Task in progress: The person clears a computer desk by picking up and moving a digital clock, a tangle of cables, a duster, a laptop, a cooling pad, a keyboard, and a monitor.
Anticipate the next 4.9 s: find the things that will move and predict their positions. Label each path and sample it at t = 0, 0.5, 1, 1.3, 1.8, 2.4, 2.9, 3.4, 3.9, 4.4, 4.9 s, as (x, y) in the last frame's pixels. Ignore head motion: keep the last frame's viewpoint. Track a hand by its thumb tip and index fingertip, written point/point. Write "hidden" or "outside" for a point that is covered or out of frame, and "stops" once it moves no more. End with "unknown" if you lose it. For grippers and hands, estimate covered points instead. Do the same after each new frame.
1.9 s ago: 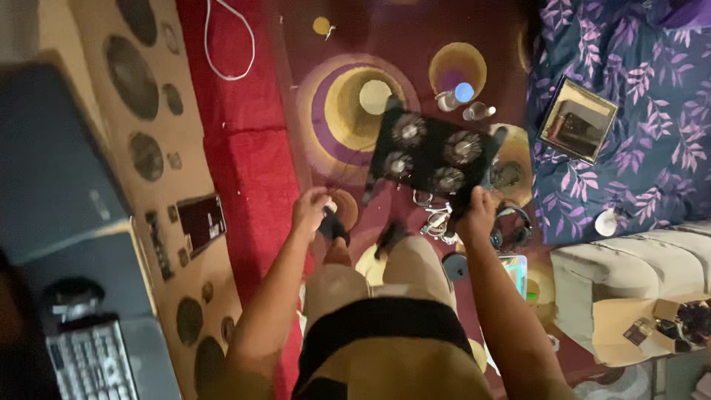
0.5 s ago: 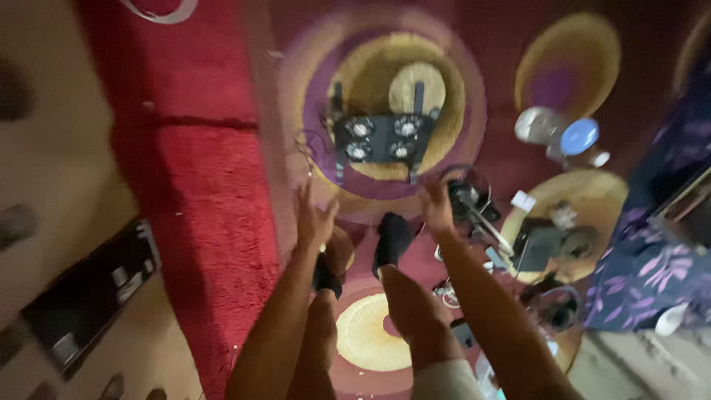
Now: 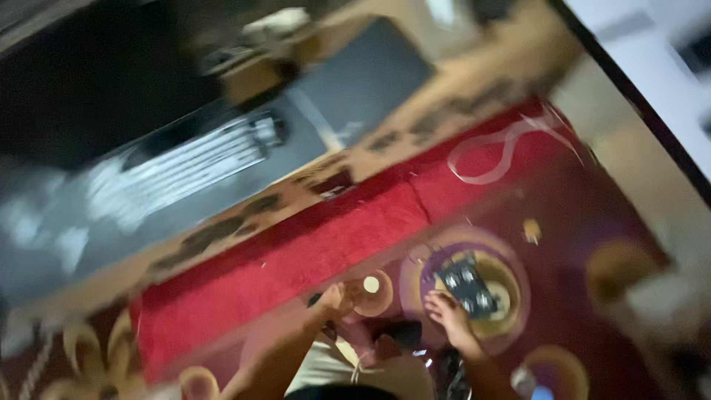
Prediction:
white keyboard with round black keys: (178, 169) (178, 169) (178, 169) (178, 169) (201, 174) (193, 182) (219, 144) (233, 101) (98, 18) (10, 160) (18, 307)
left hand: (365, 296)/(364, 285) (248, 331)/(250, 332) (175, 299)/(183, 298) (184, 245)/(186, 244) (155, 230)/(157, 232) (110, 202)/(110, 204) (176, 195)/(195, 200) (176, 197)/(212, 195) (144, 186)/(166, 188) outside/(38, 255) outside/(13, 366)
right hand: (433, 299)/(431, 294) (285, 260)/(285, 257) (235, 207)/(239, 202) (263, 161)/(277, 155) (267, 146)/(279, 149) (278, 137)/(288, 151) (302, 91)/(316, 101) (288, 10)/(300, 19) outside outside outside

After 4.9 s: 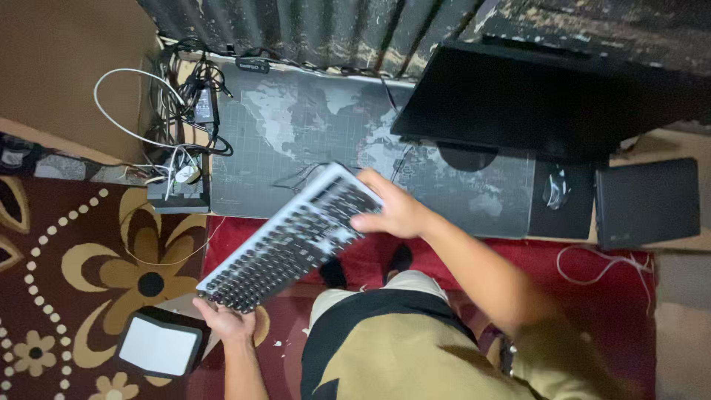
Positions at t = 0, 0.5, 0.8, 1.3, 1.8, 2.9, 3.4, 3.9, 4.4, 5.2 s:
white keyboard with round black keys: (291, 239) (417, 287) (473, 375) outside outside (607, 385) (568, 347) (546, 329) (568, 327) (568, 327)
left hand: (192, 302)/(218, 274) (303, 197)/(340, 207) (465, 271)/(481, 251) outside outside (649, 340)/(643, 341) (579, 321)/(572, 315) (515, 327)/(509, 324) (550, 327)/(540, 320) (498, 334)/(489, 331)
right hand: (353, 225)/(348, 193) (513, 336)/(514, 325) outside outside outside outside (564, 386)/(558, 377) (541, 371)/(530, 366) (576, 357)/(567, 349) (595, 315)/(582, 309)

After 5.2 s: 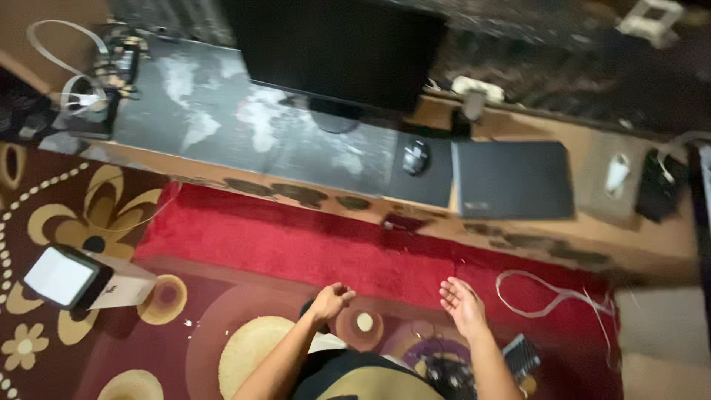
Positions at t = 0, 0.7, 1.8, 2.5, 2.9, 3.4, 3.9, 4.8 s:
black computer monitor: (333, 53) (333, 53) (332, 145) (345, 179) (372, 190) stops
tangle of black cables with power adapter: (122, 61) (122, 61) (122, 61) (122, 61) (122, 61) (122, 61) (122, 61) (275, 65)
left hand: (353, 290)/(351, 291) (246, 132)/(264, 140) (216, 81)/(226, 90) (218, 90)/(235, 105) (280, 98)/(293, 93) (262, 56)/(265, 56) (212, 3)/outside (165, 15)/(166, 9)
right hand: (456, 283)/(448, 279) (440, 138)/(422, 142) (442, 142)/(433, 150) (414, 166)/(401, 161) (412, 198)/(406, 205) (367, 127)/(384, 119) (213, 29)/(212, 7) (301, 24)/(304, 27)

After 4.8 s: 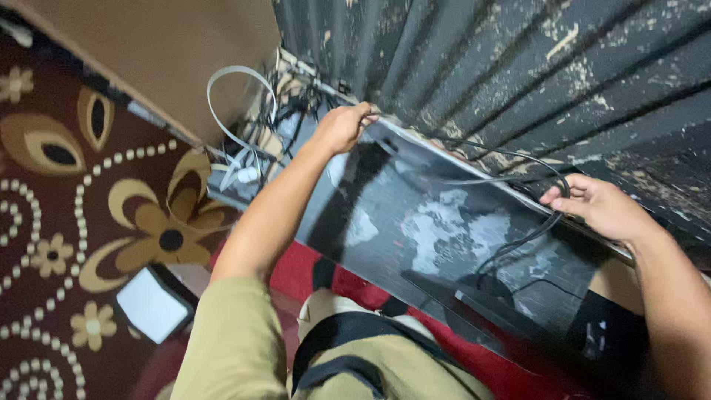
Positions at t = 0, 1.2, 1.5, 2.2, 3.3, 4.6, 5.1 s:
tangle of black cables with power adapter: (444, 161) (423, 137) (405, 145) (400, 158) (420, 177) (514, 145) (554, 205)
left hand: (365, 117)/(369, 112) (352, 91)/(349, 88) (369, 100)/(370, 88) (315, 160)/(315, 126) (383, 164)/(397, 151) (303, 91)/(301, 87) (277, 105)/(285, 102)
right hand: (553, 203)/(547, 196) (498, 152)/(499, 151) (424, 163)/(459, 91) (450, 111)/(449, 103) (406, 160)/(413, 154) (581, 233)/(578, 226) (660, 267)/(649, 261)

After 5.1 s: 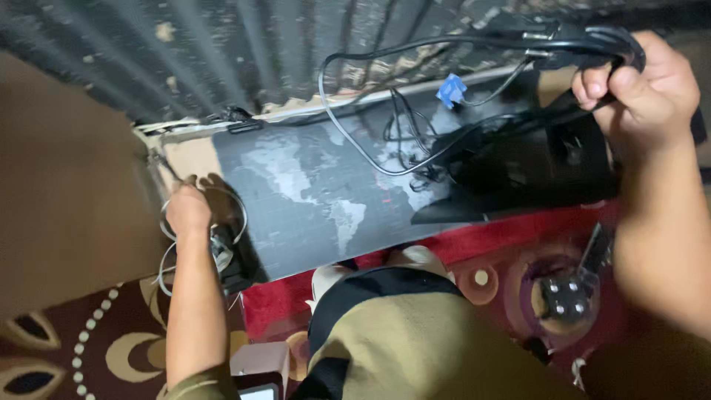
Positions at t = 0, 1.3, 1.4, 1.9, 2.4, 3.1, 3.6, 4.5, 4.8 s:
black computer monitor: (522, 198) (522, 198) (522, 198) (522, 198) (522, 198) (564, 190) (615, 323) outside outside
tangle of black cables with power adapter: (500, 83) (466, 73) (456, 59) (415, 100) (435, 148) (449, 187) (501, 247) (569, 334) (540, 318)
left hand: (192, 183)/(195, 174) (322, 84)/(313, 87) (328, 100)/(324, 100) (447, 179)/(421, 126) (423, 178)/(415, 176) (417, 208)/(422, 203) (471, 279)/(470, 277) (533, 346)/(537, 346) (512, 323)/(511, 326)
right hand: (627, 78)/(611, 77) (588, 71)/(582, 81) (577, 55)/(574, 71) (427, 129)/(427, 124) outside (670, 173)/(631, 163) outside/(701, 322) outside outside

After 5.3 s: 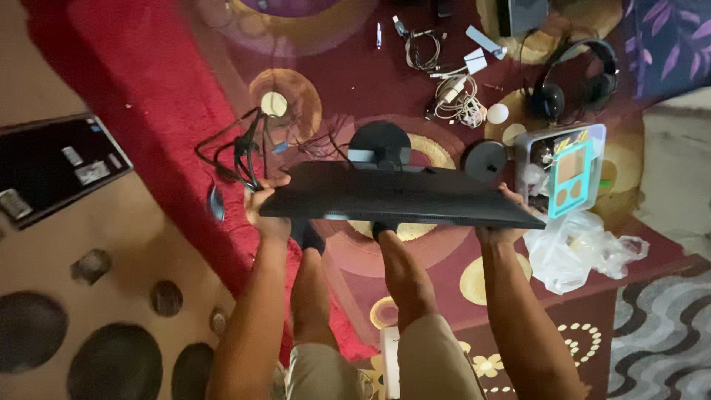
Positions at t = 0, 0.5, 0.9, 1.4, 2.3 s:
black computer monitor: (397, 198) (412, 157) (411, 125) (405, 111) (438, 102)
tangle of black cables with power adapter: (244, 150) (280, 90) (272, 63) (268, 73) (248, 111)
left hand: (265, 193)/(268, 189) (296, 133)/(295, 130) (281, 97)/(279, 93) (292, 101)/(288, 93) (284, 216)/(278, 214)
right hand: (517, 198)/(507, 193) (524, 178)/(514, 173) (521, 149)/(509, 138) (523, 153)/(507, 141) (376, 219)/(378, 217)

